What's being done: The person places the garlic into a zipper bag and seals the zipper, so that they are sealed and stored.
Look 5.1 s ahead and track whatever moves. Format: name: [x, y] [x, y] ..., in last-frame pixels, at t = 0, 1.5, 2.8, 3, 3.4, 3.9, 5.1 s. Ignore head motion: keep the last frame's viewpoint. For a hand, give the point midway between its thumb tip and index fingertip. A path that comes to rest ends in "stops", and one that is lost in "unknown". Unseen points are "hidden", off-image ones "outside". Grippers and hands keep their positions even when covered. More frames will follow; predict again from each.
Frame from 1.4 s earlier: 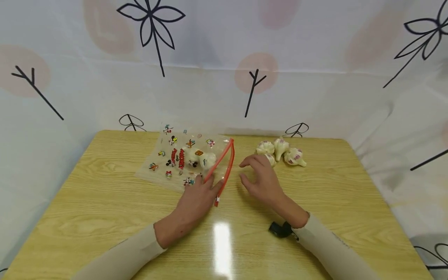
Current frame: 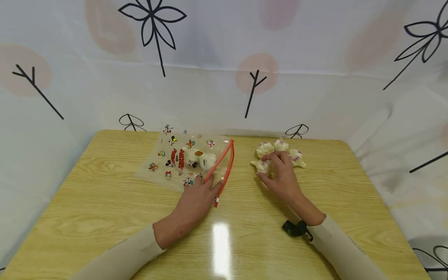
white garlic bulb: [262, 166] [258, 166] [236, 166] [232, 166] [226, 165] [221, 164] [207, 162]
right hand: [266, 168] [264, 168] [242, 168] [238, 168] [231, 167] [228, 166] [230, 170]

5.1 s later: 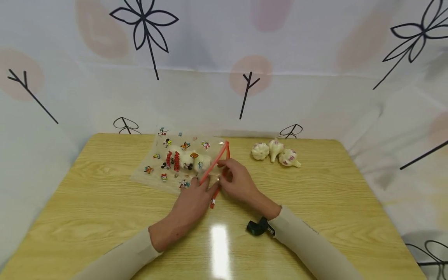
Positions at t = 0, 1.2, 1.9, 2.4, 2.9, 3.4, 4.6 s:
right hand: [226, 171] [266, 170] [299, 154] [297, 155] [294, 158] [296, 159] [292, 156]

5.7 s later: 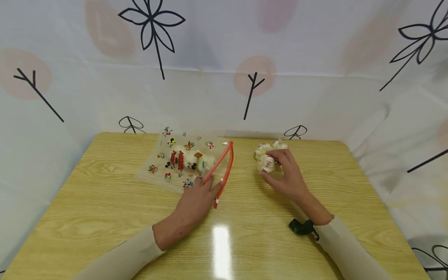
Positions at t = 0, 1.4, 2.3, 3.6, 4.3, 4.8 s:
purple-streaked garlic bulb: [266, 163] [233, 172] [221, 169] [206, 164] stops
right hand: [271, 165] [237, 172] [228, 169] [223, 174] [240, 169] [257, 163]

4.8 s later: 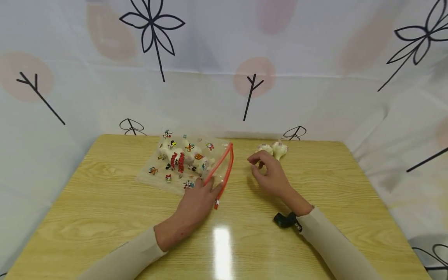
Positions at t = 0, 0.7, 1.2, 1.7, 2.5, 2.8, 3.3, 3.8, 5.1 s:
long-stemmed garlic bulb: [279, 149] [279, 149] [280, 148] [280, 149] [286, 147] [285, 146] [278, 147] [271, 150] [245, 166]
right hand: [257, 164] [284, 148] [287, 145] [285, 148] [292, 146] [292, 145] [285, 146] [278, 149] [251, 166]

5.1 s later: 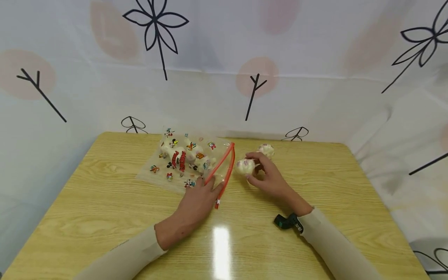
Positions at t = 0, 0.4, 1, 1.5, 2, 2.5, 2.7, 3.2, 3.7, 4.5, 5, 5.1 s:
long-stemmed garlic bulb: [246, 166] [235, 171] [229, 170] [223, 169] [212, 166] [207, 163] [208, 160] stops
right hand: [252, 166] [242, 172] [237, 170] [232, 171] [224, 171] [221, 168] [222, 165] [224, 167] [227, 168] [249, 156] [272, 145] [275, 145]

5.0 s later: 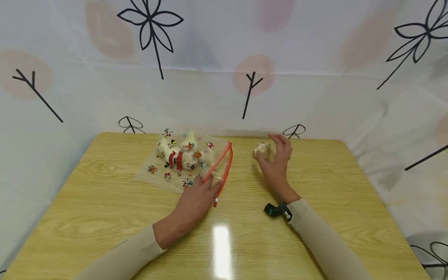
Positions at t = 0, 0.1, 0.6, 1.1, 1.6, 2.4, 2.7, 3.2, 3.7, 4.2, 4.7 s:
round white garlic bulb: [262, 151] [262, 151] [262, 151] [260, 152] [258, 155] [259, 156] [253, 159] [247, 161] [232, 162] [222, 164] [221, 164]
right hand: [270, 143] [272, 143] [277, 148] [270, 153] [267, 156] [267, 157] [262, 159] [254, 160] [237, 162] [229, 165] [229, 167]

